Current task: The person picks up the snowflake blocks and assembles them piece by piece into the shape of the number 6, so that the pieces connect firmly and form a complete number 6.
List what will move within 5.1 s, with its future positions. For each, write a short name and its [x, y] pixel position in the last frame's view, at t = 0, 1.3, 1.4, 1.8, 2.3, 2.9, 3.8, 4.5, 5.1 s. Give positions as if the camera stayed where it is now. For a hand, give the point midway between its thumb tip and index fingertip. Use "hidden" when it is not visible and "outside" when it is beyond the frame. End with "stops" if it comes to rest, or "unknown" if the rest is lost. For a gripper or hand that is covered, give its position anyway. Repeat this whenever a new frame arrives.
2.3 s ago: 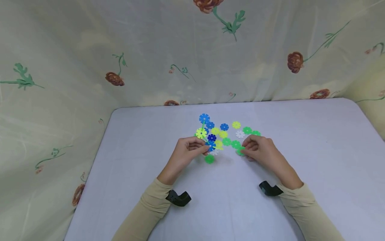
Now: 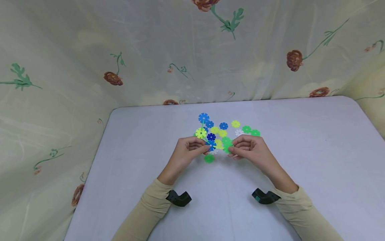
green snowflake block: [228, 147] [224, 150] [223, 150] [223, 150] [223, 153] [220, 151] [216, 151] stops
right hand: [231, 147] [228, 148] [228, 148] [228, 148] [228, 150] [225, 150] [230, 146] [249, 138] [249, 141]

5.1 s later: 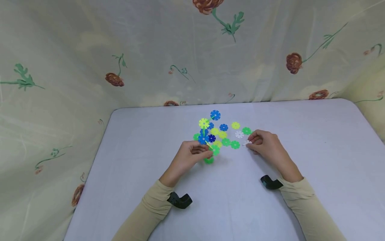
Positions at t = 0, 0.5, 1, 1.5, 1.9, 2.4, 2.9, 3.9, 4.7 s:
green snowflake block: [215, 150] [214, 149] [213, 149] [214, 149] [213, 148] [212, 149] [212, 150] [211, 148] [206, 142]
white snowflake block: [245, 143] [236, 147] [224, 149] [223, 149] [221, 149] [220, 150] [218, 151] [218, 151] [212, 146]
left hand: [215, 150] [214, 150] [214, 149] [214, 149] [213, 149] [214, 149] [213, 151] [214, 148] [209, 142]
right hand: [249, 142] [237, 144] [228, 147] [226, 149] [226, 150] [225, 151] [224, 152] [223, 152] [220, 155]

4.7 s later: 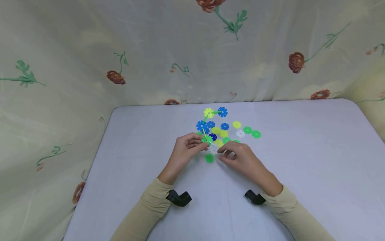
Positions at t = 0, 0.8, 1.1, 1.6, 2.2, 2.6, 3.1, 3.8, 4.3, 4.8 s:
green snowflake block: [209, 158] [210, 158] [212, 158] [220, 162] [221, 147] [221, 145] [220, 148] [218, 150] [217, 151] [215, 148]
left hand: [211, 142] [209, 141] [210, 141] [210, 141] [209, 140] [210, 141] [210, 144] [209, 143] [210, 143] [215, 149]
right hand: [221, 154] [212, 156] [214, 156] [219, 161] [224, 146] [225, 143] [224, 146] [222, 147] [222, 149] [220, 148]

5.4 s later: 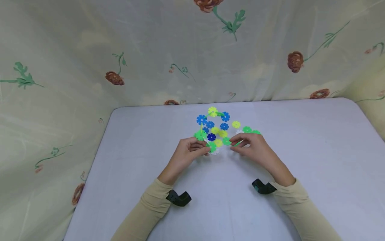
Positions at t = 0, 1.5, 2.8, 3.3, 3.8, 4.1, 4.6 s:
green snowflake block: [236, 143] [225, 146] [217, 148] stops
right hand: [232, 144] [228, 146] [221, 151] [220, 151] [220, 149] [228, 143] [241, 134]

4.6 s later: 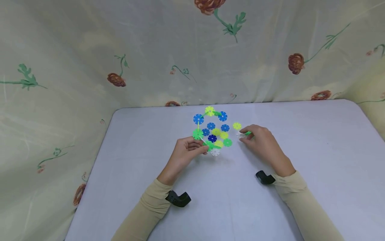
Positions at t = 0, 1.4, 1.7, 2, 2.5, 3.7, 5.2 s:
multicolored snowflake block chain: [200, 123] [199, 123] [198, 122] [198, 122] [199, 123] [203, 123] [208, 121]
green snowflake block: [198, 134] [197, 134] [196, 133] [196, 133] [197, 134] [198, 133] [203, 121]
green snowflake block: [208, 145] [208, 144] [207, 144] [207, 144] [208, 145] [207, 146] [202, 136]
white snowflake block: [240, 135] [232, 144] [226, 146] [224, 146] [223, 147] [220, 152] [212, 148]
right hand: [242, 135] [236, 141] [231, 143] [229, 144] [228, 145] [225, 147] [219, 151]

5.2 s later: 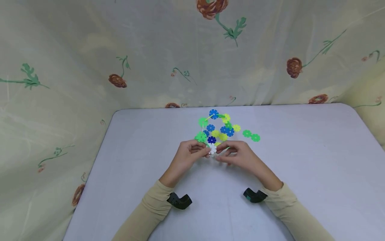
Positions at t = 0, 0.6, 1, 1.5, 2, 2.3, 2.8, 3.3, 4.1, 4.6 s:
white snowflake block: [214, 154] [214, 154] [216, 155] [220, 148] [218, 149] [217, 151] [217, 149] [212, 146] stops
right hand: [218, 152] [217, 152] [219, 154] [223, 147] [222, 149] [222, 151] [221, 149] [228, 144] [230, 143] [232, 145]

